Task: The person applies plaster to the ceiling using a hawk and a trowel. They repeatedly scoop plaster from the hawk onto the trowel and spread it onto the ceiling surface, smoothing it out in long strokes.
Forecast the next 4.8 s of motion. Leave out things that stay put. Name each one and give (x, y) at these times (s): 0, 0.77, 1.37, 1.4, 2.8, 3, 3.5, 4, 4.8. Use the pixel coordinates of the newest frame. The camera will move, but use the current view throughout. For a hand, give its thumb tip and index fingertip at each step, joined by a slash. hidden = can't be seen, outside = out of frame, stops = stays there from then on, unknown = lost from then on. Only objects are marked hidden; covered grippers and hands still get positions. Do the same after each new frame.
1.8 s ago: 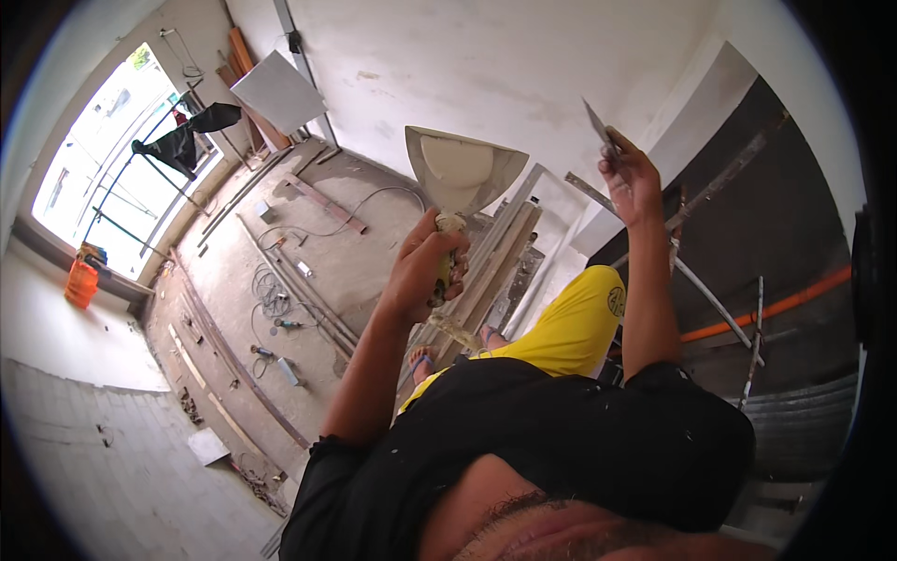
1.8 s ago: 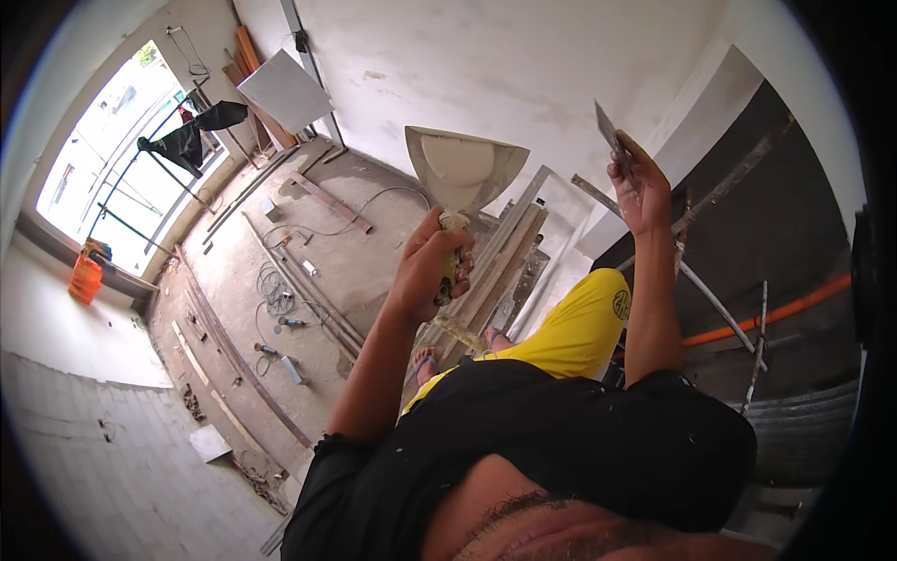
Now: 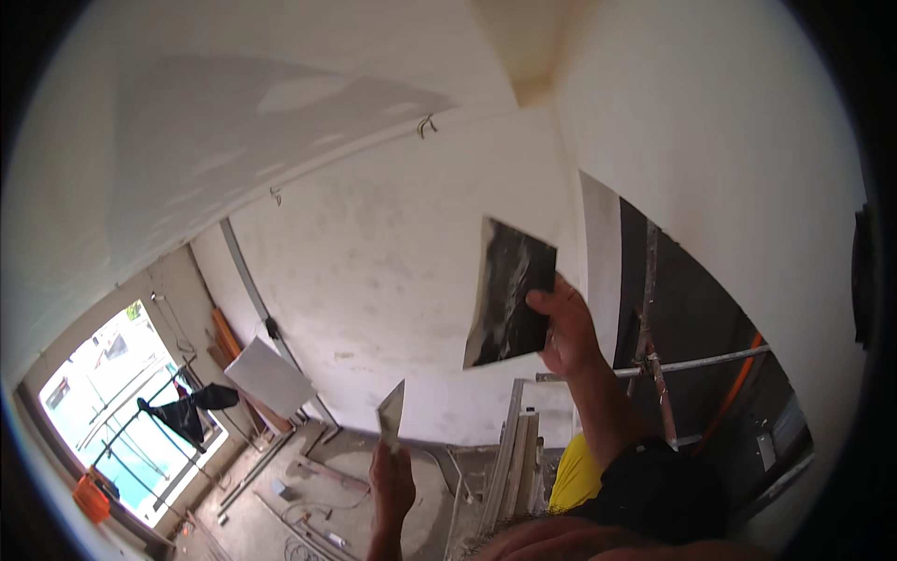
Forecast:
dark rectangular metal scraper: (510, 295) outside outside outside outside outside outside outside outside
left hand: (400, 442)/(391, 424) (426, 456)/(412, 443) (426, 463)/(411, 449) stops
right hand: (531, 280)/(515, 248) outside outside outside outside outside outside outside outside

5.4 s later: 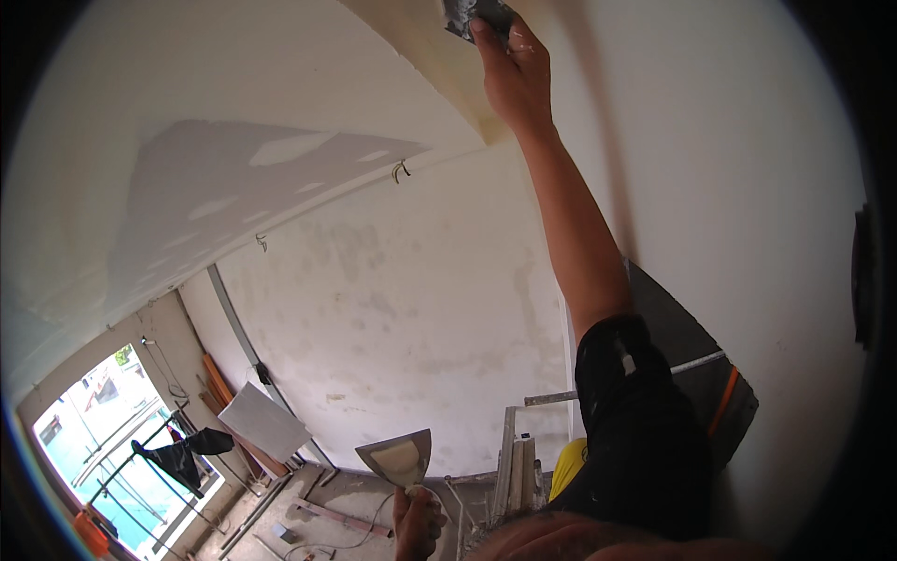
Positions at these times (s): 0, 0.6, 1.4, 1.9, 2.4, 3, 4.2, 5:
wide putty knife with handle: (401, 466) (400, 466) (400, 469) (401, 471) (397, 470) (400, 471) (412, 450) (437, 419)
dark rectangular metal scraper: (474, 17) (438, 24) (435, 38) (427, 46) hidden hidden (512, 180) (468, 377)
left hand: (422, 491)/(407, 479) (422, 493)/(411, 484) (421, 497)/(411, 488) (423, 497)/(412, 491) (420, 497)/(407, 489) (420, 497)/(412, 490) (416, 483)/(419, 471) (417, 454)/(434, 439)
right hand: (477, 24)/(472, 12) (445, 27)/(440, 16) (436, 29)/(432, 19) (428, 31)/(421, 22) (451, 24)/(444, 13) (429, 18)/(419, 7) (509, 206)/(493, 189) (476, 381)/(459, 376)

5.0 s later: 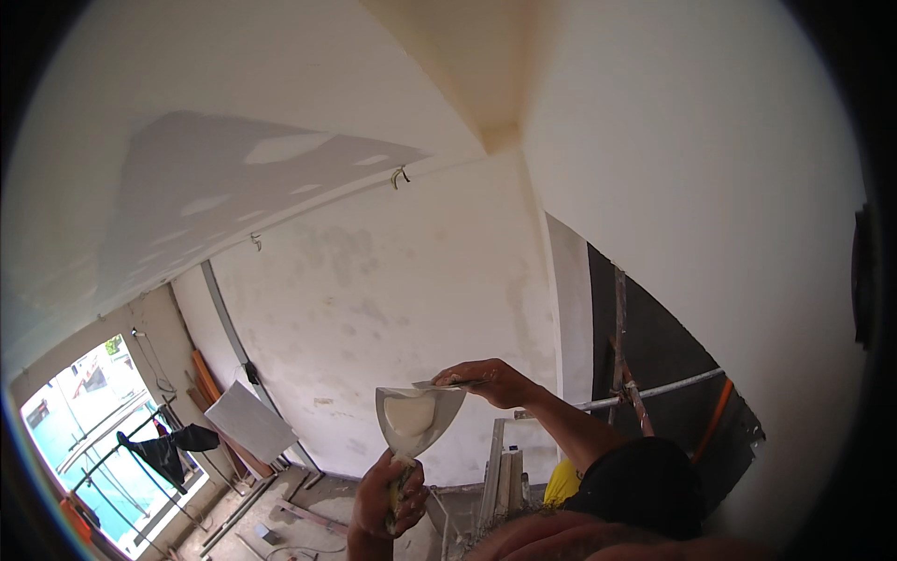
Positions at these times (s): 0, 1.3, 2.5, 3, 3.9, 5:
wide putty knife with handle: (412, 426) (321, 461) (363, 430) (329, 446) (332, 455) (333, 457)
dark rectangular metal scraper: (448, 384) (455, 364) (392, 396) (489, 79) hidden hidden
left hand: (389, 461)/(408, 447) (348, 486)/(345, 482) (352, 465)/(340, 430) (357, 471)/(356, 466) (360, 482)/(351, 471) (360, 484)/(355, 478)
right hand: (457, 389)/(439, 383) (467, 373)/(467, 340) (402, 396)/(403, 379) (499, 94)/(521, 82) outside outside

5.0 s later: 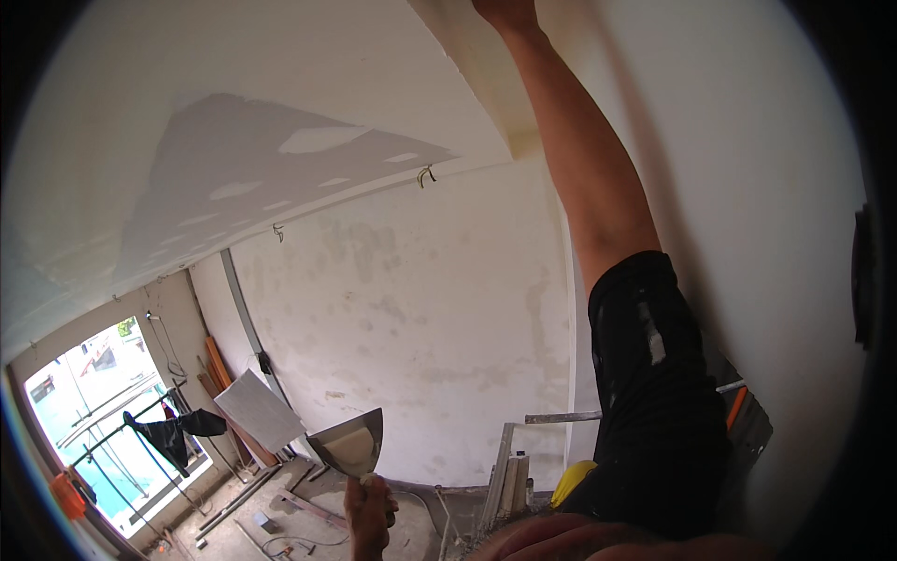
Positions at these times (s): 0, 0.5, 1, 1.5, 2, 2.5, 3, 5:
wide putty knife with handle: (355, 452) (356, 450) (356, 452) (357, 453) (359, 453) (357, 456) (357, 457) (394, 487)
left hand: (378, 479)/(374, 473) (380, 478)/(376, 471) (382, 481)/(373, 470) (383, 483)/(374, 470) (382, 481)/(375, 473) (381, 484)/(372, 472) (380, 484)/(370, 473) (390, 515)/(399, 507)
right hand: outside outside outside outside outside outside outside (449, 400)/(451, 377)

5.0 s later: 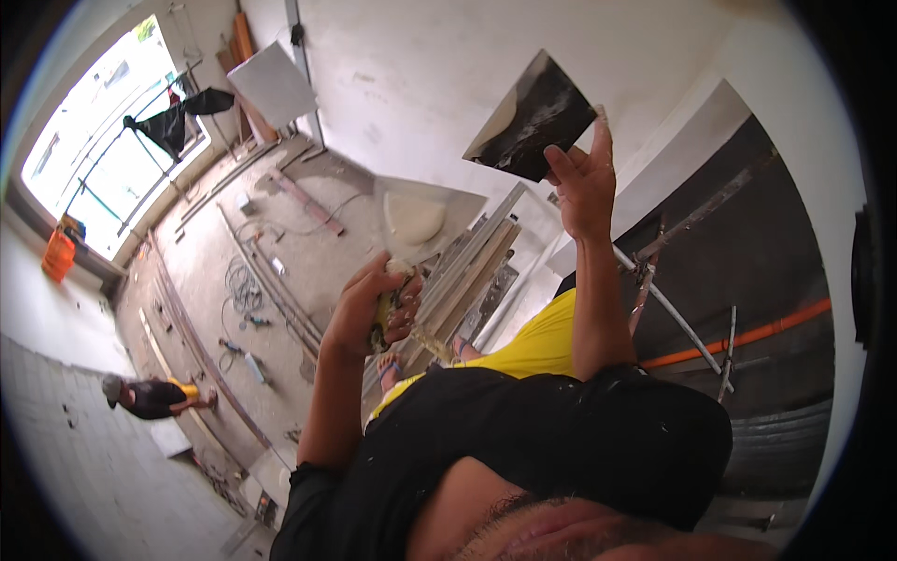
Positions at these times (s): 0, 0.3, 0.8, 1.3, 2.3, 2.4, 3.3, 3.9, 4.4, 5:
wide putty knife with handle: (418, 229) (427, 237) (347, 202) (331, 223) (459, 232) (465, 233) (436, 244) stops
dark rectangular metal scraper: (533, 121) (509, 205) (528, 189) (390, 250) hidden hidden hidden hidden hidden hidden
left hand: (395, 270)/(410, 259) (401, 282)/(420, 272) (385, 234)/(383, 225) (354, 255)/(346, 233) (473, 282)/(469, 261) (474, 283)/(471, 263) (455, 290)/(455, 281) (455, 293)/(455, 281) (454, 292)/(456, 285) (448, 288)/(453, 285)
right hand: (554, 147)/(566, 119) (503, 203)/(499, 190) (549, 200)/(541, 195) (429, 242)/(403, 222) unknown

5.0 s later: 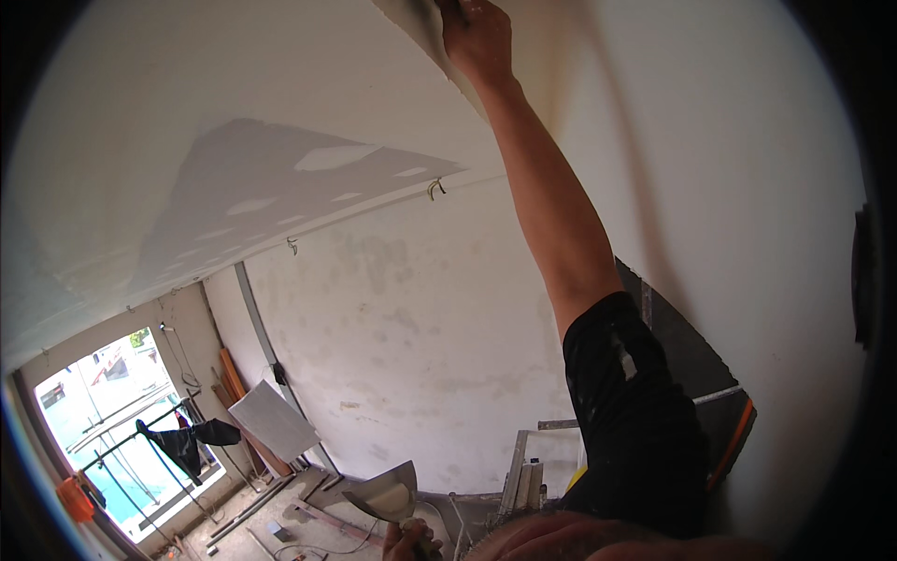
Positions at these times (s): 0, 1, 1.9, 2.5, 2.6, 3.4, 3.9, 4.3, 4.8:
dark rectangular metal scraper: (446, 7) (463, 8) (435, 14) (413, 20) (469, 20) (469, 46) (466, 47) (460, 49) (451, 52)
right hand: outside (460, 4)/outside outside (441, 30)/(426, 11) (476, 28)/(464, 8) (473, 28)/(467, 12) (471, 28)/(466, 13) (469, 29)/(463, 15) (454, 35)/(446, 22)

